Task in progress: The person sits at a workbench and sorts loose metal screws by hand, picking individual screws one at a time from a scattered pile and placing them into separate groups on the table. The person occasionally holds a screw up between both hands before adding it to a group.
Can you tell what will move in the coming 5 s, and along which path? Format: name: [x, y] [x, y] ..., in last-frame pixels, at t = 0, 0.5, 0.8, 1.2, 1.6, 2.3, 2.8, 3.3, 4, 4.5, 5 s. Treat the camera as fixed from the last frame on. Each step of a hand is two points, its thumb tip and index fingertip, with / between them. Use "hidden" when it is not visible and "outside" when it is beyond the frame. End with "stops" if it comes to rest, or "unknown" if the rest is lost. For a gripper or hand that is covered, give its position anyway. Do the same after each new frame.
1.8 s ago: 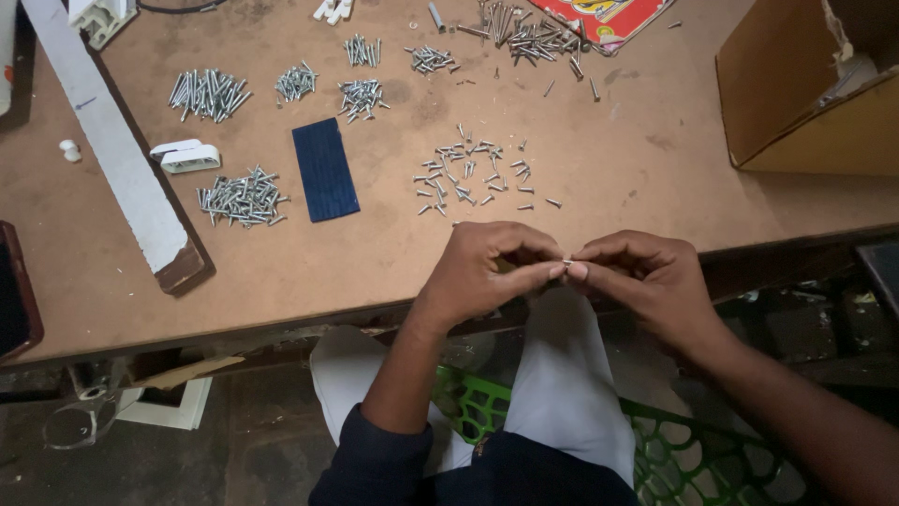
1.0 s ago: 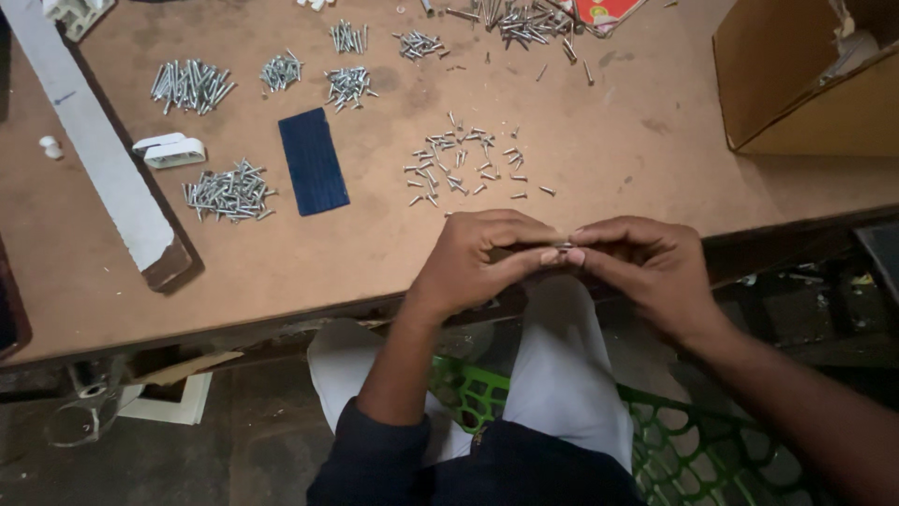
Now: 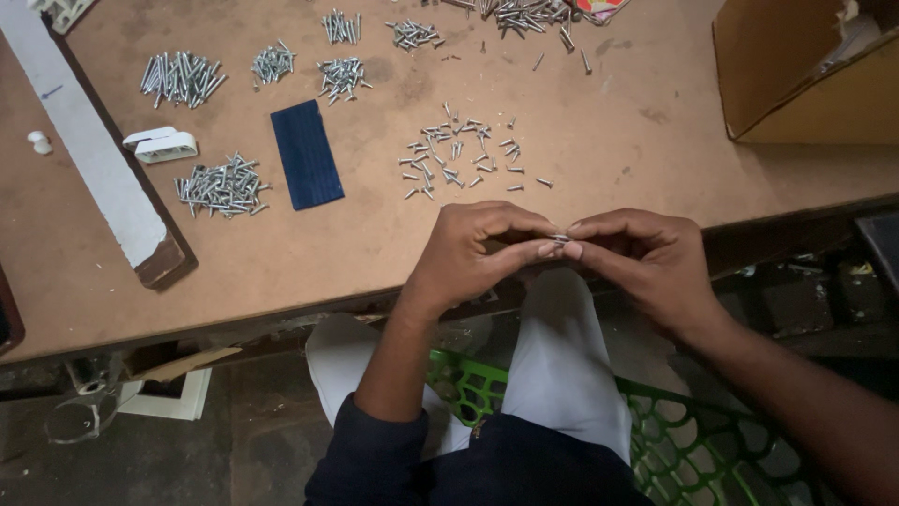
small bunch of silver screws: [559, 239] [560, 238] [560, 241] [561, 239] [572, 225] [624, 192] [538, 275] [531, 290] [450, 272] hidden hidden
left hand: [548, 248]/[549, 227] [547, 248]/[548, 226] [548, 248]/[552, 230] [541, 247]/[548, 230] [545, 244]/[549, 220] [540, 218]/[542, 198] [526, 292]/[522, 263] [525, 309]/[518, 291] [426, 286]/[424, 279] [178, 163]/[170, 149] [177, 158]/[171, 141]
right hand: [580, 251]/[573, 234] [582, 248]/[575, 234] [580, 248]/[573, 234] [577, 251]/[570, 234] [597, 232]/[594, 215] [645, 204]/[641, 185] [568, 282]/[561, 261] [559, 296]/[547, 276] [545, 324]/[532, 288] [534, 353]/[519, 324] [538, 351]/[526, 319]

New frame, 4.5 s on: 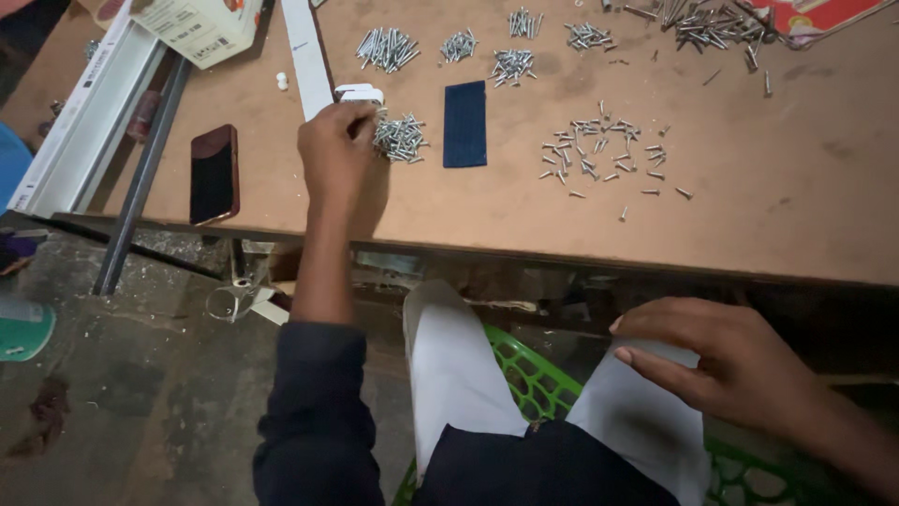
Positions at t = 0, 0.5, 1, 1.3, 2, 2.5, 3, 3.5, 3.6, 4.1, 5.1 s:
left hand: [371, 117]/[370, 105] [371, 114]/[371, 99] [398, 149]/[401, 129] [399, 157]/[404, 130] [381, 126]/[385, 117] [377, 120]/[382, 116] [374, 114]/[383, 109] [381, 116]/[383, 117] [383, 117]/[383, 114] [377, 102]/[378, 100] outside

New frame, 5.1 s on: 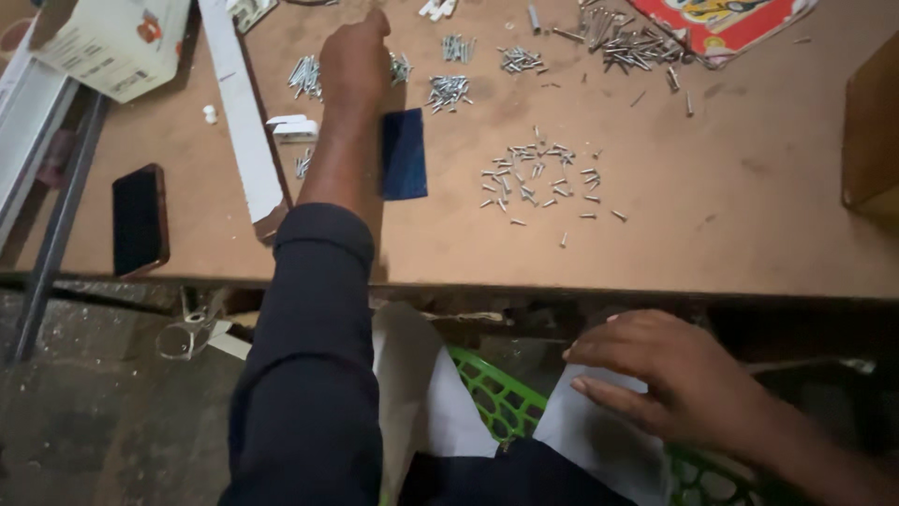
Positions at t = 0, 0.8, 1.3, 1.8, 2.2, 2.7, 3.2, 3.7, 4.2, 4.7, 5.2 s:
short silver screw: [618, 215] [618, 215] [618, 215] [619, 219] [617, 219] [598, 202] hidden hidden hidden hidden hidden
left hand: [382, 19]/outside [486, 208]/[480, 173] [503, 212]/[503, 187] [523, 237]/[514, 218] [519, 231]/[513, 220] [516, 230]/[511, 213] [517, 232]/[510, 209] stops
right hand: [585, 392]/[575, 360] [586, 394]/[575, 362] [602, 365]/[600, 341] [635, 223]/[662, 212] [631, 224]/[645, 216] [605, 209]/[618, 200] [610, 216]/[615, 206] [610, 211]/[609, 193] [594, 221]/[609, 215] [607, 208]/[607, 188] [602, 212]/[617, 204]

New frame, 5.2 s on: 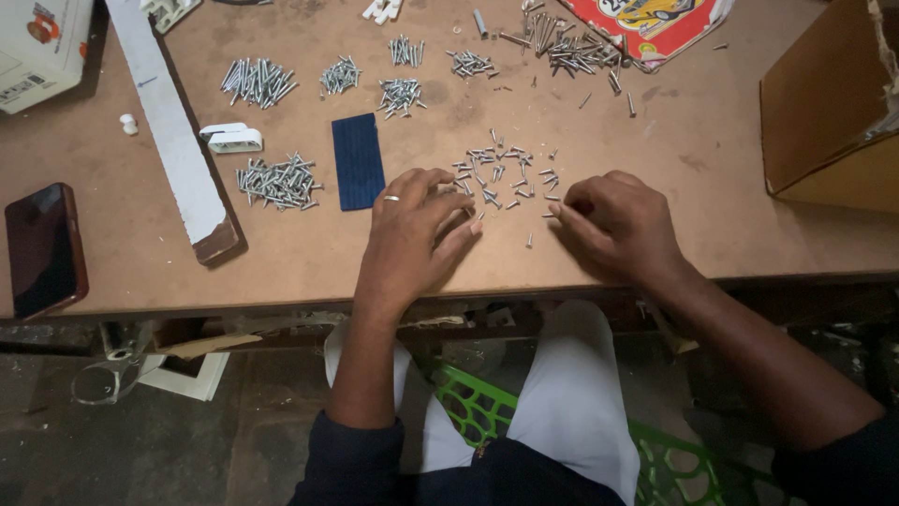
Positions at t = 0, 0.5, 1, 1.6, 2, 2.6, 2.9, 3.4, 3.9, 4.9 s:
left hand: [478, 229]/[467, 205] [477, 230]/[466, 200] [469, 221]/[460, 173] [451, 210]/[454, 196] [454, 210]/[457, 194] [452, 213]/[458, 196] [453, 213]/[458, 198] [454, 213]/[452, 204] [456, 208]/[452, 199] [487, 223]/[492, 206]
right hand: [557, 210]/[571, 201] [558, 216]/[572, 208] [563, 209]/[573, 198] [575, 194]/[574, 177] [591, 184]/[582, 173] [580, 195]/[577, 186] [581, 191]/[576, 187] [578, 195]/[577, 188] [581, 191]/[584, 180] [567, 207]/[568, 192]

